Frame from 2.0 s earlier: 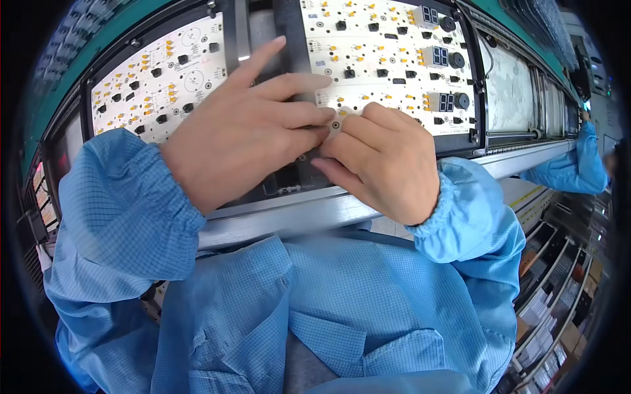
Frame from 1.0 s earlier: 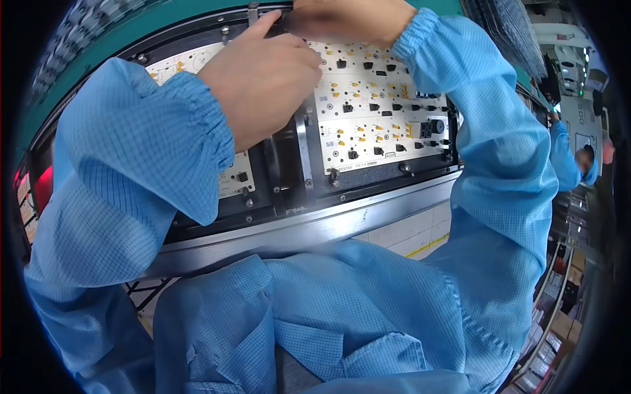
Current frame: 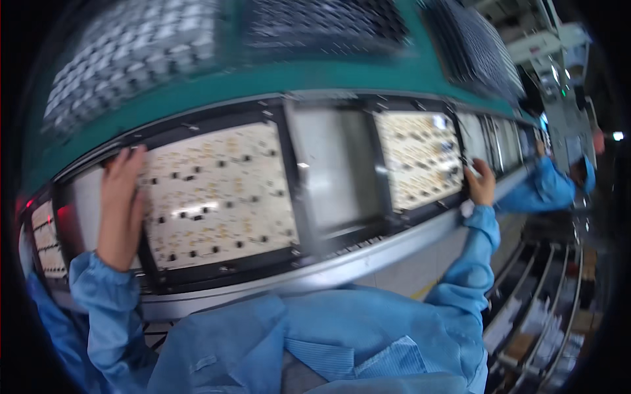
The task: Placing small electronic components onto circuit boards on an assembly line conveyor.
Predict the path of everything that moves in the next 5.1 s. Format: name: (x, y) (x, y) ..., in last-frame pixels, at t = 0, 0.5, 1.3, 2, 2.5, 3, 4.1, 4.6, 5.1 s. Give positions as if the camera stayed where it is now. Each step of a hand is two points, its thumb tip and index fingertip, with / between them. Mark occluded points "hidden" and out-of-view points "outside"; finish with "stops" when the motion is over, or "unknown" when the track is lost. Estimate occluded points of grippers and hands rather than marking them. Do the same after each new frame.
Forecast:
black carrier with circuit board panel: (422, 158) (480, 166) (480, 166) (480, 166) (480, 166) (480, 166) (480, 166) (480, 166) hidden
black carrier with circuit board panel: (219, 197) (206, 218) stops
two-digit LED display: hidden hidden hidden (227, 149) (203, 156) (204, 150) (213, 163) stops
round black buzzer: hidden hidden hidden (344, 132) (346, 115) (322, 112) (298, 134) (304, 129) (300, 125)
left hand: (134, 196)/(141, 153) (122, 41)/(135, 21) outside (233, 154)/(234, 133) (206, 161)/(207, 139) (207, 152)/(209, 137) outside outside (166, 169)/(196, 153)
right hand: (466, 169)/(474, 159) (484, 69)/(484, 59) outside (338, 125)/(315, 128) (345, 110)/(320, 114) (303, 114)/(291, 100) (281, 150)/(263, 137) (285, 146)/(260, 138) (281, 149)/(259, 139)

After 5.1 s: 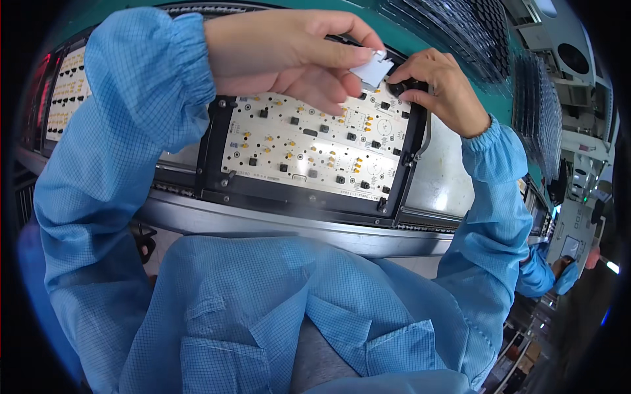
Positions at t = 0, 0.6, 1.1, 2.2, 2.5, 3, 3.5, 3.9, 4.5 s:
two-digit LED display: (372, 68) (388, 93) (372, 112) (379, 124) stops
round black buzzer: (395, 87) (409, 90) (402, 88) (408, 98) stops
left hand: (379, 50)/(376, 56) (380, 109)/(386, 88) (358, 120)/(376, 102) (386, 114)/(388, 104) (411, 112)/(411, 102) outside unknown
right hand: (408, 98)/(398, 80) (413, 102)/(407, 82) (409, 100)/(403, 80) outside outside (420, 141)/(421, 118) (405, 146)/(402, 129) (413, 143)/(414, 126) (480, 35)/(482, 33)

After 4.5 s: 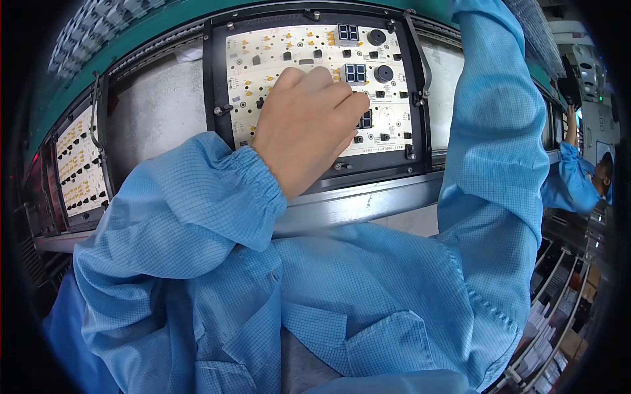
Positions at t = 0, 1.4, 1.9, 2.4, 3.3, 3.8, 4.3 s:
black carrier with circuit board panel: (81, 163) (81, 163) (81, 163) (81, 163) (191, 114) (255, 72) (255, 72)
two-digit LED display: (364, 118) (504, 112) stops
two-digit LED display: hidden hidden hidden hidden (167, 58) (185, 55) (198, 59)
round black buzzer: hidden (458, 82) (467, 90) (456, 97) hidden hidden hidden
right hand: outside (467, 95)/(462, 72) (472, 103)/(470, 81) (457, 102)/(460, 86) outside outside outside

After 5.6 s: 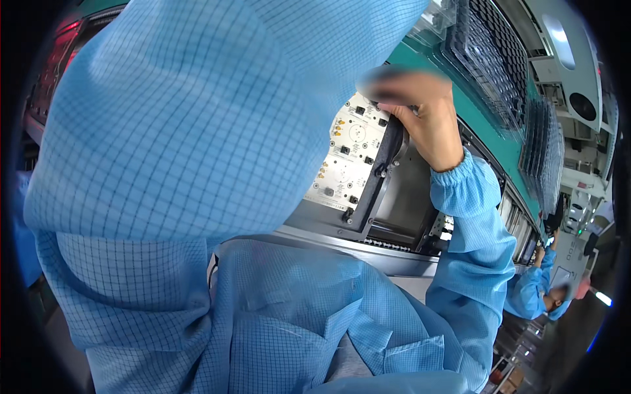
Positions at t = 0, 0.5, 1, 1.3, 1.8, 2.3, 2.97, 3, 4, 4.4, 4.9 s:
two-digit LED display: hidden hidden (421, 57) (354, 127) (354, 119) (350, 124) stops
two-digit LED display: hidden hidden hidden hidden hidden hidden hidden hidden (351, 172) (341, 156) (347, 153)
round black buzzer: (378, 98) (383, 102) (395, 107) (388, 101) stops
round black buzzer: hidden hidden hidden hidden (515, 103) (508, 101) (381, 139) (381, 139) (390, 129) stops
left hand: outside outside (418, 58)/(426, 44) (343, 132)/(362, 114) (336, 113)/(346, 104) (383, 75)/(374, 72) outside outside (334, 175)/(350, 159) (327, 161)/(340, 147) (337, 149)/(348, 138)
right hand: (385, 105)/(382, 88) (399, 108)/(399, 92) (408, 106)/(411, 87) (517, 96)/(527, 92) (515, 101)/(521, 97) (505, 109)/(509, 102) (388, 156)/(387, 136) (389, 156)/(387, 135) (422, 131)/(423, 112) (503, 101)/(505, 93) (503, 84)/(506, 82)

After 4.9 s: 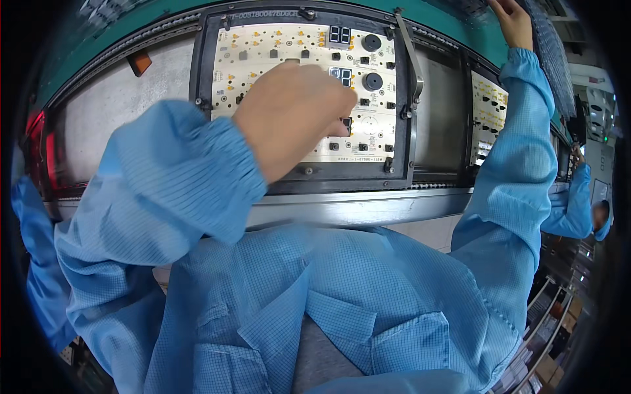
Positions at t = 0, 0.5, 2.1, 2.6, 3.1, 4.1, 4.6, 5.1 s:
black carrier with circuit board panel: hidden hidden hidden hidden hidden (41, 206) (41, 206) (47, 191)
two-digit LED display: (345, 125) (335, 140) (368, 132) (368, 132) (368, 132) hidden hidden hidden
two-digit LED display: hidden hidden hidden hidden (90, 23) (157, 98) (68, 177) (66, 184)
round black buzzer: hidden (459, 0) (401, 129) (396, 141) (390, 119) hidden hidden hidden
left hand: (330, 126)/(336, 112) (327, 133)/(322, 123) unknown
right hand: (490, 1)/outside (462, 0)/outside (407, 144)/(405, 119) (401, 156)/(400, 132) (399, 117)/(405, 96) outside (491, 23)/(494, 14) (498, 29)/(500, 20)

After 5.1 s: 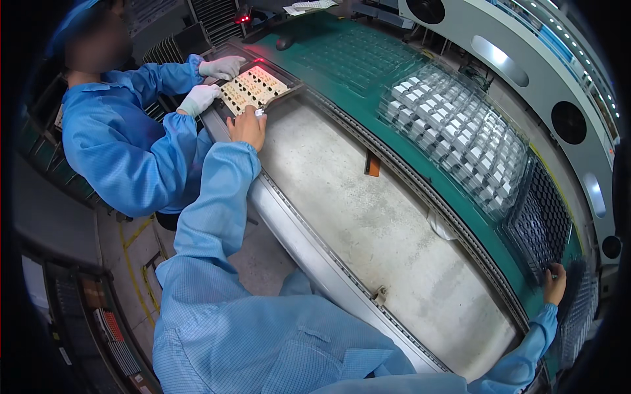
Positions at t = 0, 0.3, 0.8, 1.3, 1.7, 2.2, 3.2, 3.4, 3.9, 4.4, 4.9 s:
black carrier with circuit board panel: (251, 91) (253, 93) (303, 133) (448, 254) stops
two-digit LED display: (260, 112) (261, 114) (325, 170) (455, 246) (469, 239) (466, 246) (475, 220) (472, 228) (478, 235) (474, 245) (474, 245)
pair of round black buzzers: hidden hidden hidden (505, 290) (505, 289) (488, 286) (501, 263) (502, 267) (504, 262) (491, 261) (482, 258)
left hand: (264, 117)/(253, 111) (265, 120)/(254, 115) (324, 176)/(316, 162) (450, 260)/(456, 245) (463, 242)/(476, 232) (471, 230)/(475, 219) (473, 233)/(469, 218) (467, 230)/(474, 223) (470, 235)/(475, 228) (475, 240)/(475, 235) (509, 162)/(513, 156)
right hand: (550, 272)/(555, 265) (552, 273)/(556, 267) (556, 288)/(557, 281) (516, 286)/(503, 274) (514, 287)/(502, 276) (496, 283)/(484, 274) (508, 265)/(496, 251) (507, 269)/(496, 258) (509, 262)/(501, 255) (487, 266)/(489, 257) (482, 266)/(485, 253)

